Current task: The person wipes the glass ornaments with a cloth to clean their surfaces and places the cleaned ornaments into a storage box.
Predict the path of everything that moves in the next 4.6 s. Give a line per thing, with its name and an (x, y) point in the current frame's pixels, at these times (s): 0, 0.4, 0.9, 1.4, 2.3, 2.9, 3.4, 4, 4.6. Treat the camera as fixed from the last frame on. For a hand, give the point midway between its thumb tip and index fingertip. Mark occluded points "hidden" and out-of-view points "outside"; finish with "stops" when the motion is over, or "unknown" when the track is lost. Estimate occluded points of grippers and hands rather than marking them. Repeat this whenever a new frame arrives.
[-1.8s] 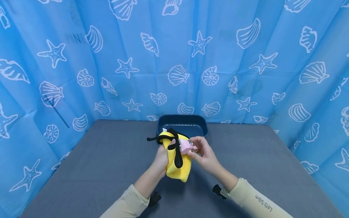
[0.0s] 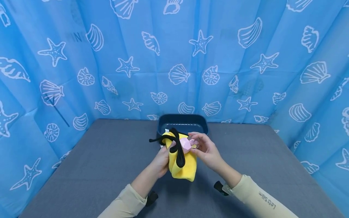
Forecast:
yellow cloth with black trim: (180, 156) (178, 156) (178, 157) (180, 158) (176, 140) (176, 135) (174, 138) (170, 138) (167, 139)
glass globe with pink base: (189, 144) (189, 145) (190, 144) (190, 147) (185, 128) (183, 122) (184, 122) (182, 121) (189, 120)
left hand: (181, 141) (181, 143) (180, 143) (185, 145) (178, 130) (178, 125) (175, 127) (173, 127) (166, 126)
right hand: (194, 145) (194, 145) (196, 143) (193, 142) (189, 122) (190, 115) (192, 116) (190, 114) (197, 114)

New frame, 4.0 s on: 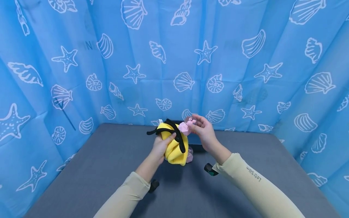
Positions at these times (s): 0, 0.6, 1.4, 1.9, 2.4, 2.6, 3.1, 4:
yellow cloth with black trim: (174, 144) (171, 144) (162, 146) (158, 146) (157, 148) (157, 149) (158, 150) (158, 151)
glass globe with pink base: (187, 127) (193, 126) (199, 127) (196, 126) (199, 131) (200, 132) (199, 136) (198, 138)
left hand: (177, 132) (170, 131) (160, 133) (154, 134) (153, 135) (154, 136) (154, 137) (155, 138)
right hand: (194, 120) (201, 120) (202, 122) (199, 123) (202, 128) (201, 129) (201, 133) (201, 137)

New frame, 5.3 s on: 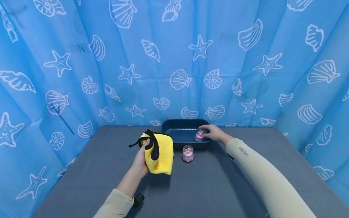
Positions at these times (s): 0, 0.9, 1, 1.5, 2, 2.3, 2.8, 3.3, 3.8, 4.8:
yellow cloth with black trim: (158, 153) (157, 154) (157, 154) (152, 153) (146, 155) (145, 156) (146, 157) (148, 157) (149, 157) (153, 157)
glass globe with pink base: (188, 153) (188, 153) (188, 153) (188, 153) (188, 153) (188, 153) (188, 153) (187, 154) (187, 154) (191, 143)
right hand: (204, 132) (203, 129) (203, 128) (211, 121) (215, 132) (206, 141) (194, 147) (191, 148) (190, 149) (197, 136)

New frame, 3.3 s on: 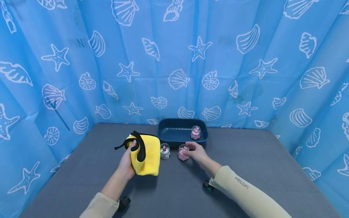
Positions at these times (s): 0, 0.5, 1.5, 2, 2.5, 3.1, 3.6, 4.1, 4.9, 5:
yellow cloth with black trim: (145, 154) (147, 155) (150, 155) (151, 155) (159, 155) (173, 157) (170, 155) (173, 152) (168, 152) (169, 151)
glass globe with pink base: (184, 153) (183, 152) (188, 142) (188, 140) (187, 141) (183, 143) (181, 140) stops
left hand: (141, 141) (142, 141) (146, 141) (148, 141) (155, 140) (170, 143) (167, 141) (172, 141) stops
right hand: (187, 147) (186, 148) (194, 135) (193, 132) (192, 135) (184, 139) stops

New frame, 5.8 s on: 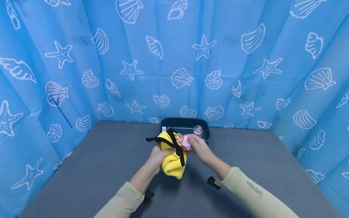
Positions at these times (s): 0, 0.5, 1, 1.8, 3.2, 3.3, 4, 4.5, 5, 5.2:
left hand: (177, 146) (176, 140) (176, 141) (178, 141) (175, 141) (174, 140) (177, 138) (176, 138) (174, 138) (170, 138)
right hand: (188, 138) (186, 145) (183, 144) (186, 147) (187, 147) (187, 145) (187, 143) (187, 145) (186, 144) (190, 141)

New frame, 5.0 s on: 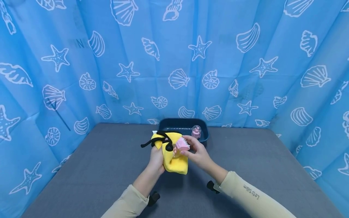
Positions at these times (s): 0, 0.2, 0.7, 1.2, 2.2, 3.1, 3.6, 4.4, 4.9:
glass globe with pink base: (181, 147) (183, 144) (184, 141) (186, 143) (183, 145) (183, 144) (183, 142) (185, 143) (182, 143)
left hand: (171, 139) (167, 138) (170, 137) (171, 137) (173, 141) (177, 146) (177, 142) (179, 144) (177, 142)

